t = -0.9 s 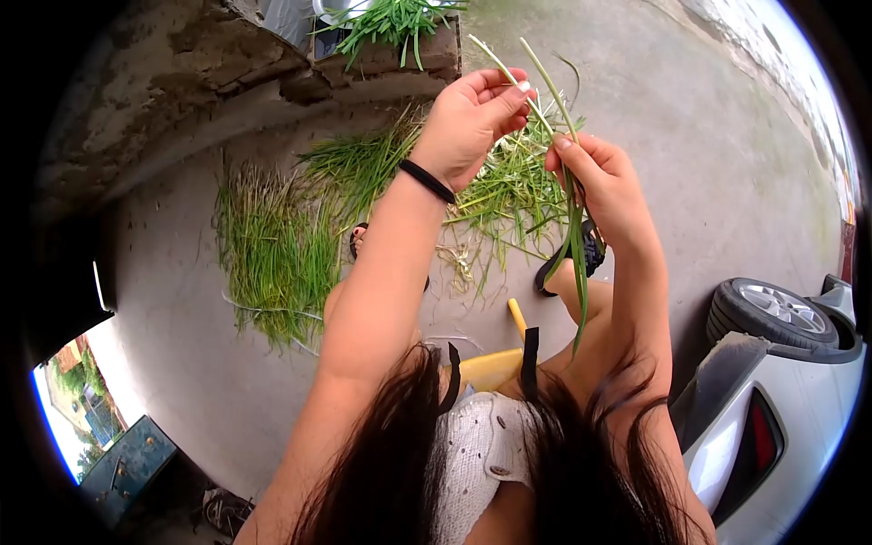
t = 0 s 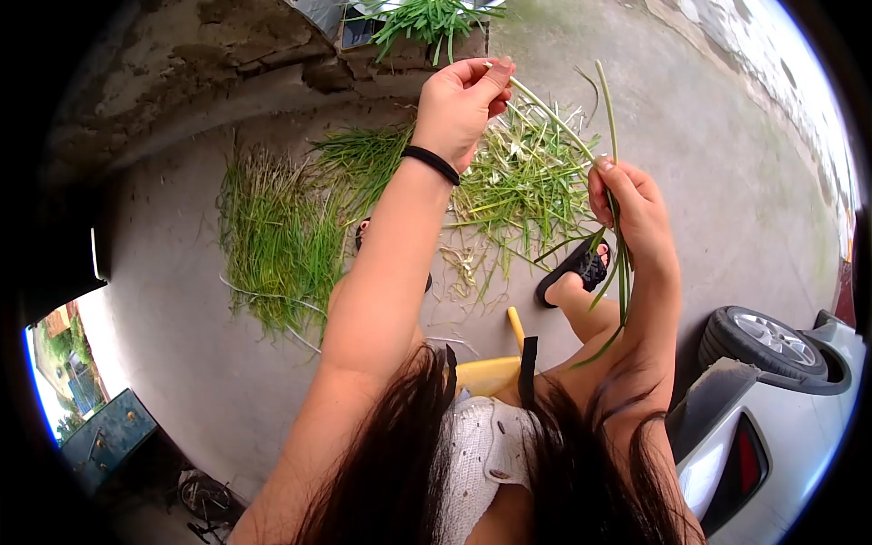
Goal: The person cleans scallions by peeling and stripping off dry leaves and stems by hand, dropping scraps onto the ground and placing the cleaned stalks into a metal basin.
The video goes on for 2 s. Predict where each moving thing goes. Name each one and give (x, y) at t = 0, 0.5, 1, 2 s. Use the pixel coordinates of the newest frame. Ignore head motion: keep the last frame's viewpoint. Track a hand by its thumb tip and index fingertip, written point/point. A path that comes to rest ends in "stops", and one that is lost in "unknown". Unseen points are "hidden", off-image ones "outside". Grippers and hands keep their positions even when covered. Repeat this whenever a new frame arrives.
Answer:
pair of green scallion stalks: (605, 169) (603, 170) (608, 168) (629, 147)
left hand: (505, 60)/(513, 72) (510, 63)/(496, 90) (506, 72)/(512, 80) (572, 141)/(568, 134)
right hand: (601, 162)/(597, 194) (600, 166)/(597, 197) (616, 149)/(592, 146) (629, 138)/(618, 139)

